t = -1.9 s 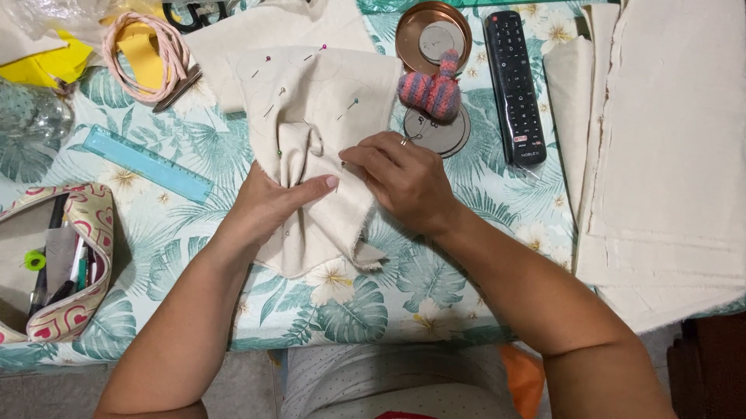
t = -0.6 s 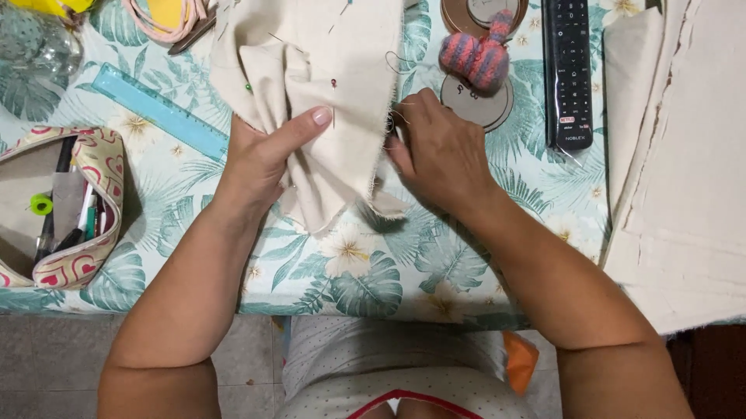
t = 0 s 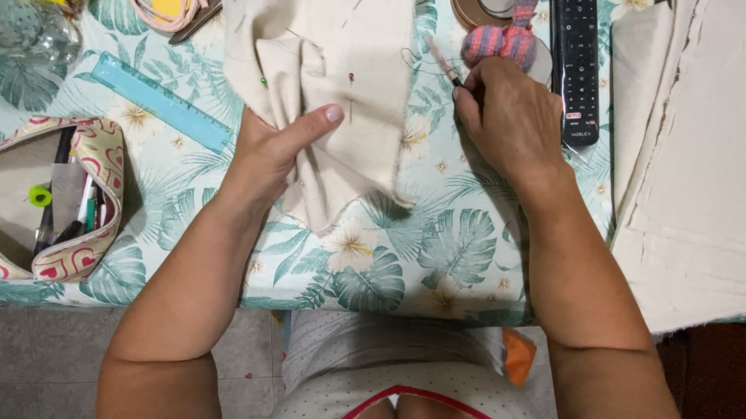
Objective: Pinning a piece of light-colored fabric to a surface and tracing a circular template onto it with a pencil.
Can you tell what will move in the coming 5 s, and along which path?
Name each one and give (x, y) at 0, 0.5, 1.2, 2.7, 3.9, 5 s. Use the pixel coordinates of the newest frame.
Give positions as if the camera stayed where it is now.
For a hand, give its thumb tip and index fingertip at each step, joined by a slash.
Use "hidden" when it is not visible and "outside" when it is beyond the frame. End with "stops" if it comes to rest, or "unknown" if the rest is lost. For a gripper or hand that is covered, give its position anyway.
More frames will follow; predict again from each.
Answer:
cream fabric strip with pins: (332, 79) (338, 81) (364, 92) (348, 101) (344, 97) (344, 97)
black and peach pencil: (445, 65) (532, 37) hidden hidden hidden hidden
left hand: (339, 112)/(330, 65) (346, 118)/(344, 80) (364, 161)/(370, 132) (308, 97)/(255, 88) (285, 86)/(282, 59) (374, 177)/(385, 144)
right hand: (461, 91)/(481, 90) (539, 25)/(522, 31) (398, 103)/(410, 103) (481, 48)/(474, 49) (498, 63)/(515, 39) (500, 72)/(535, 54)

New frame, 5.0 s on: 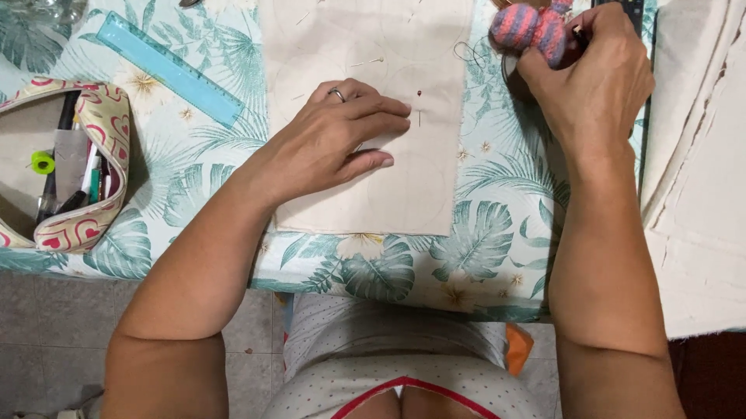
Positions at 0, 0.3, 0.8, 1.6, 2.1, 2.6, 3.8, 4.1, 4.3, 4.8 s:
black and peach pencil: hidden (626, 22) (620, 45) (612, 80) (599, 80) (592, 82) (598, 83) (599, 85) (594, 86) (591, 84)
pink and purple knitted pincushion: (533, 30) (599, 17) (579, 4) outside stops
round gray cardboard templates: (527, 81) (527, 81) (527, 81) (527, 81) (543, 55) stops
left hand: (392, 161)/(407, 126) (388, 154)/(401, 131) (381, 140)/(398, 142) (519, 176)/(536, 111) (522, 163)/(530, 103) stops
right hand: (534, 54)/(575, 35) (575, 11)/(614, 4) (567, 3)/outside (592, 54)/(603, 55) (578, 66)/(584, 73) (569, 71)/(570, 77) (580, 69)/(580, 74) (580, 74)/(581, 75) (573, 74)/(576, 77) (572, 71)/(574, 77)

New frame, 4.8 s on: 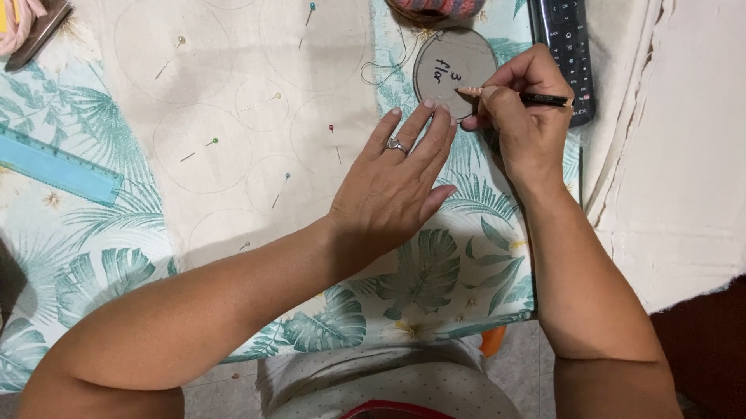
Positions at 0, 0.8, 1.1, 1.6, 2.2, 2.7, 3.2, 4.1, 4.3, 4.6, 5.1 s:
black and peach pencil: (513, 97) (518, 99) (526, 97) (525, 98) (521, 97) (525, 94) (527, 94) stops
right hand: (490, 84)/(494, 90) (494, 92)/(495, 94) (502, 85)/(503, 87) (491, 89)/(491, 92) (486, 91)/(487, 94) (490, 87)/(492, 90) (493, 91)/(493, 92) (487, 99)/(487, 103) stops

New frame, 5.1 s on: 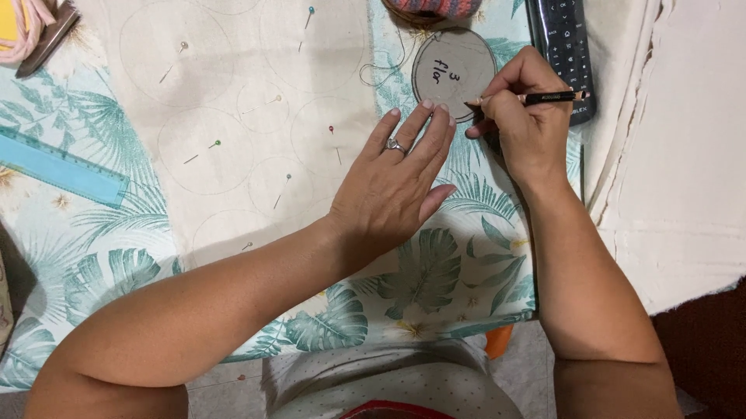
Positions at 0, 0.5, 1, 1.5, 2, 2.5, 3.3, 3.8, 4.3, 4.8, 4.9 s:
black and peach pencil: (525, 99) (526, 96) (526, 98) (537, 89) (529, 82) (527, 82) (532, 85) stops
right hand: (488, 97)/(489, 103) (494, 91)/(494, 95) (495, 91)/(493, 97) (501, 77)/(511, 78) (511, 74)/(514, 76) (509, 74)/(513, 79) (508, 79)/(510, 84) (502, 86)/(500, 92) (502, 85)/(503, 93) stops

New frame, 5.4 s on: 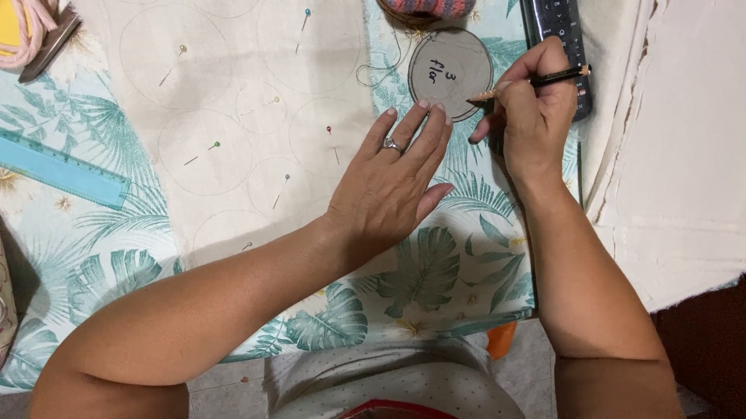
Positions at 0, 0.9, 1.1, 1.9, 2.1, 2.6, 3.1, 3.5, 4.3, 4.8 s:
cream fabric strip with pins: (247, 118) (247, 118) (247, 118) (247, 118) (247, 118) (247, 118) (247, 118) (247, 118) (247, 118) (276, 276)
black and peach pencil: (528, 84) (542, 69) (547, 65) (497, 105) (520, 119) (451, 117) (425, 101) stops
round gray cardboard templates: (450, 74) (450, 74) (450, 73) (464, 52) (469, 67) (474, 45) stops
left hand: (454, 184)/(448, 118) (454, 184)/(449, 121) (453, 184)/(448, 122) (428, 282)/(452, 272) (359, 300)/(376, 293) (315, 320)/(320, 305) (310, 337)/(305, 325) (188, 348)/(167, 363) (224, 297)/(184, 284) outside
right hand: (507, 79)/(504, 85) (527, 55)/(520, 47) (528, 58)/(515, 38) (446, 93)/(461, 72) (498, 93)/(478, 58) (472, 126)/(407, 96) (436, 23)/outside (422, 62)/(442, 47) (292, 220)/(299, 193) (408, 124)/(426, 105)

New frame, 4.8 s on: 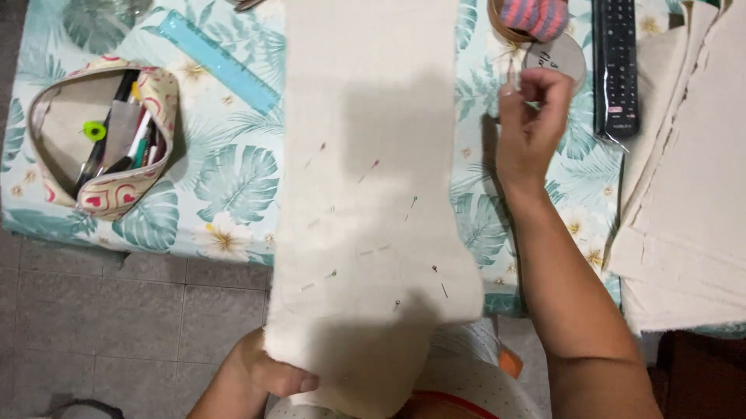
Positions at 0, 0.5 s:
cream fabric strip with pins: (367, 192) (371, 172)
left hand: (325, 337)/(341, 311) (336, 305)/(346, 269)
right hand: (508, 85)/(523, 76) (397, 149)/(390, 107)

